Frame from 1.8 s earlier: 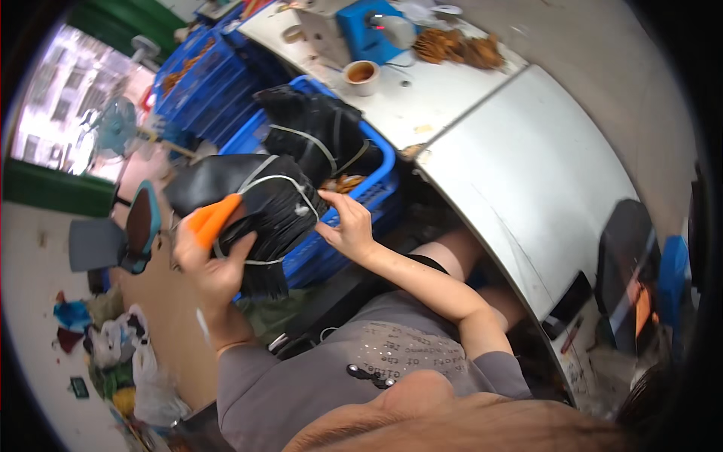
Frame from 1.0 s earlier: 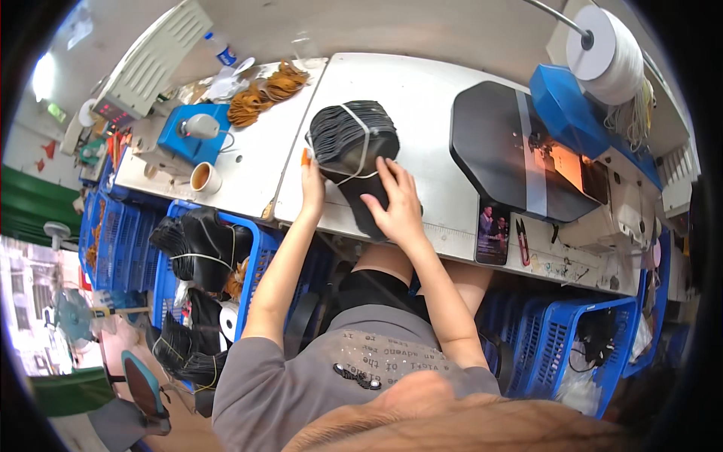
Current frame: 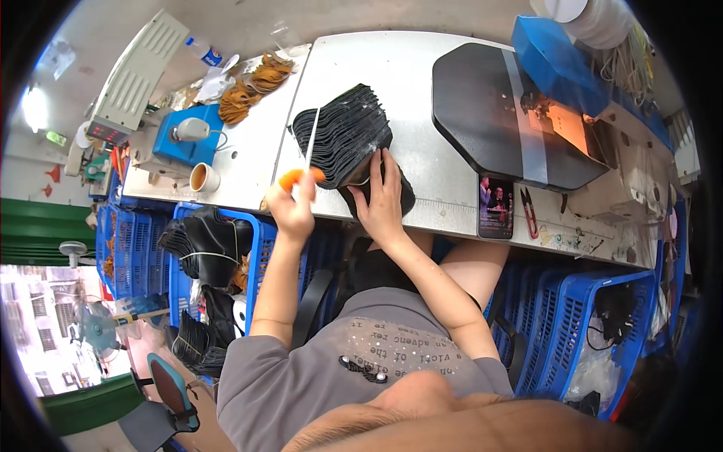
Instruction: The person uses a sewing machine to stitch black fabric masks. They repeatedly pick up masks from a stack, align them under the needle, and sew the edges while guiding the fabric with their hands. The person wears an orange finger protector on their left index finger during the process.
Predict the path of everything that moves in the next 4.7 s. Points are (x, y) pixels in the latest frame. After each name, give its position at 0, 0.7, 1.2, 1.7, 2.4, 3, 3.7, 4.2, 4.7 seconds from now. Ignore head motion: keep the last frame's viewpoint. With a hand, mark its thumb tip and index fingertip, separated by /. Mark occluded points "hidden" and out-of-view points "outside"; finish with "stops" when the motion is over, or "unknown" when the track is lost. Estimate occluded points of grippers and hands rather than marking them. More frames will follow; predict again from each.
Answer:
stack of black fabric pieces: (350, 145) (349, 147) (350, 146) (352, 151) (366, 142) (337, 53) (338, 78) stops
white elastic band: (312, 138) (294, 164) (318, 185) (330, 190) (350, 200) (368, 217) (393, 241) (460, 244) hidden
white elastic band: (361, 182) (375, 167) (383, 164) (393, 169) (398, 167) (400, 166) (394, 208) (476, 243) hidden
left hand: (310, 173)/(318, 176) (330, 182)/(292, 146) (334, 183)/(304, 147) (342, 184)/(309, 164) (380, 169)/(317, 145) (344, 60)/(286, 48) (401, 272)/(393, 283) (437, 235)/(449, 220) (418, 209)/(427, 202)
right hand: (352, 186)/(376, 149) (344, 201)/(339, 184) (335, 201)/(337, 192) (305, 201)/(315, 204) (428, 78)/(424, 82) (377, 182)/(380, 186) (384, 212)/(366, 204) (475, 254)/(472, 258) unknown

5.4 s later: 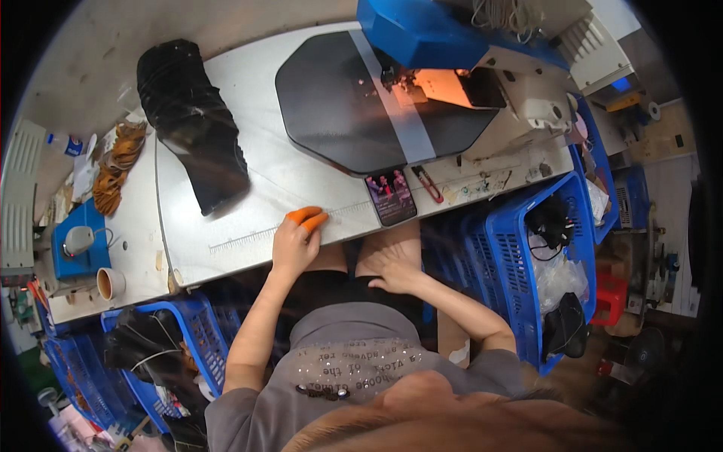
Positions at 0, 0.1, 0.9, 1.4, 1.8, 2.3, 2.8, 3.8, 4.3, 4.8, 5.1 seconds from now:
black fabric piece: hidden hidden hidden hidden hidden hidden hidden hidden (210, 155) (239, 122) (284, 109)
right hand: (370, 282)/(367, 264) (375, 271)/(376, 258) (368, 272)/(371, 266) (404, 217)/(408, 206) (361, 268)/(368, 253) (394, 231)/(404, 216) (370, 262)/(370, 255) (383, 221)/(391, 200) (393, 234)/(394, 223) (439, 214)/(438, 202) (399, 154)/(404, 140)

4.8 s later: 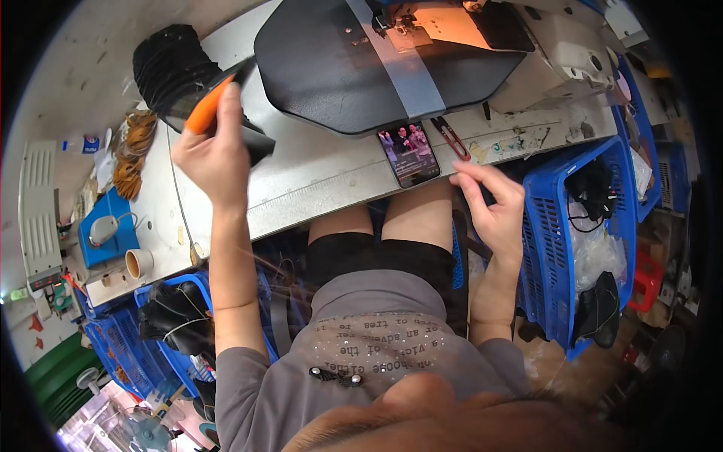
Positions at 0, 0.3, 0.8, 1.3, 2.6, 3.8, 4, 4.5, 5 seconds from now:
black fabric piece: (217, 99) (261, 75) (267, 77) (274, 48) (276, 23) (281, 15) (275, 18) (266, 45) (282, 63)
left hand: (231, 88)/(226, 80) (373, 96)/(368, 84) (366, 99)/(381, 69) (368, 76)/(377, 51) (354, 64)/(373, 45) (355, 62)/(363, 33) (353, 60)/(367, 30) (364, 59)/(359, 29) (351, 68)/(362, 43)
right hand: (460, 176)/(458, 162) (401, 109)/(406, 92) (397, 80)/(408, 56) (397, 54)/(407, 42) (401, 52)/(406, 41) (438, 64)/(437, 52) (440, 66)/(436, 54) (441, 67)/(436, 55) (434, 66)/(434, 56)

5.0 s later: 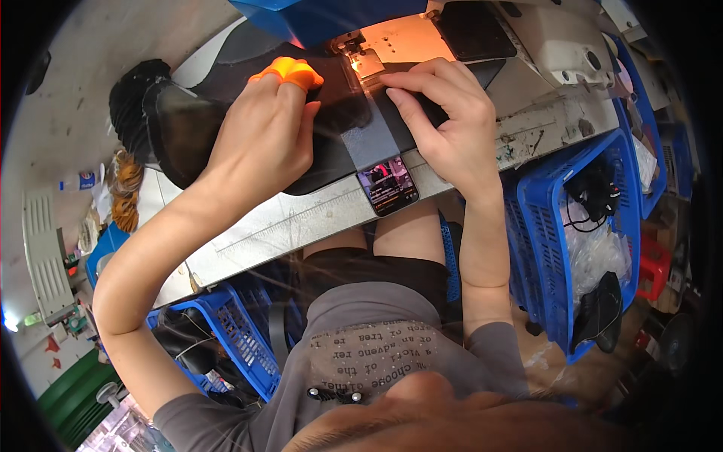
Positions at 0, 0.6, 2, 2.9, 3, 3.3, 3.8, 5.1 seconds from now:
black fabric piece: (226, 122) (207, 91) (241, 164) (172, 185) (168, 187) (138, 227) (145, 237) (145, 237)
left hand: (304, 106)/(311, 77) (292, 95)/(307, 55) (318, 170)/(291, 130) (161, 205)/(150, 192) (161, 208)/(151, 194) (144, 236)/(134, 225) (226, 204)/(193, 182) (328, 120)/(330, 82)
right hand: (393, 94)/(391, 83) (393, 94)/(390, 85) (396, 86)/(391, 77) (405, 81)/(401, 71) (406, 81)/(402, 71) (412, 81)/(408, 71) (411, 82)/(406, 73) (362, 78)/(371, 61)

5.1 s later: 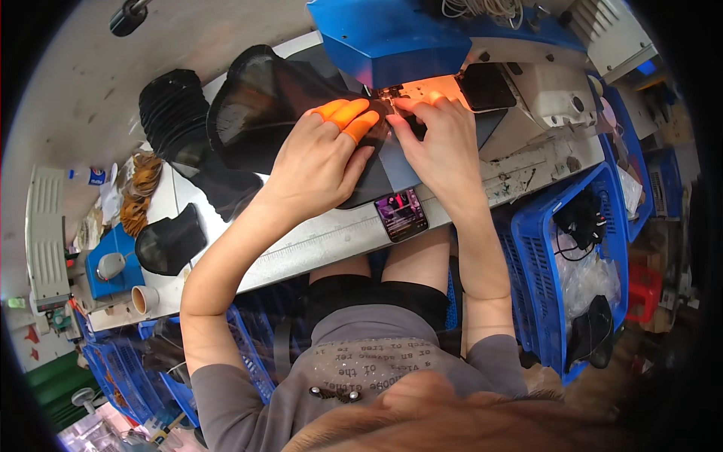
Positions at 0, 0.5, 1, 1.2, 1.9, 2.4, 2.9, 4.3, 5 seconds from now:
black fabric piece: (271, 119) (282, 96) (282, 75) (288, 73) (291, 99) (304, 125) (282, 92) (279, 184) (201, 196)
left hand: (364, 151)/(369, 118) (360, 142)/(367, 109) (348, 129)/(358, 104) (337, 126)/(351, 101) (347, 127)/(349, 98) (339, 138)/(349, 111) (335, 125)/(339, 100) (338, 211)/(335, 163) (206, 202)/(200, 186)
right hand: (393, 118)/(400, 105) (389, 116)/(395, 103) (403, 120)/(406, 105) (431, 125)/(430, 114) (427, 129)/(425, 119) (424, 129)/(424, 122) (424, 130)/(424, 123) (425, 126)/(425, 118) (432, 120)/(430, 112)

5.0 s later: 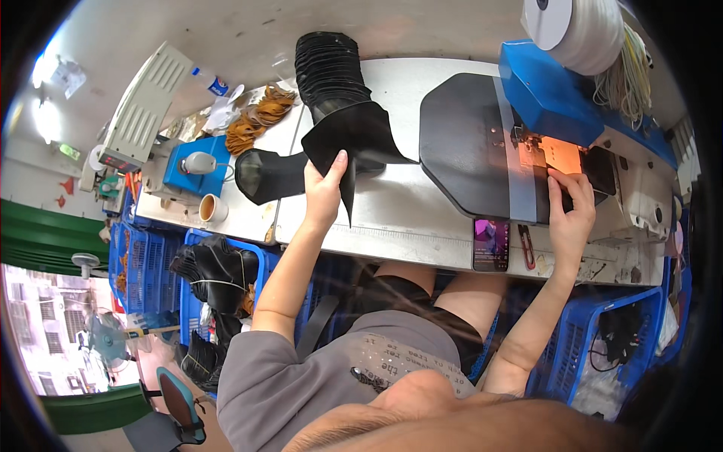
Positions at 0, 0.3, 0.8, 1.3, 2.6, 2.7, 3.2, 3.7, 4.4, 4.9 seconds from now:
black fabric piece: (350, 141) (313, 137) (267, 176) (277, 170) stops
black fabric piece: hidden hidden hidden (349, 126) (442, 116) (442, 116) (443, 112) (443, 104) (445, 98) (448, 93)
left hand: (342, 151)/(341, 137) (298, 152)/(291, 142) (318, 189)/(300, 161) (355, 149)/(356, 140) (496, 168)/(514, 151) (496, 168)/(513, 151) (494, 169)/(511, 154) (490, 163)/(505, 148) (483, 155)/(500, 140) (486, 152)/(502, 137)
right hand: (552, 180)/(553, 173) (553, 181)/(555, 174) (552, 182)/(552, 174) (549, 180)/(550, 173) (526, 164)/(538, 155) (527, 164)/(538, 156) (531, 164)/(540, 156) (529, 165)/(537, 155) stops

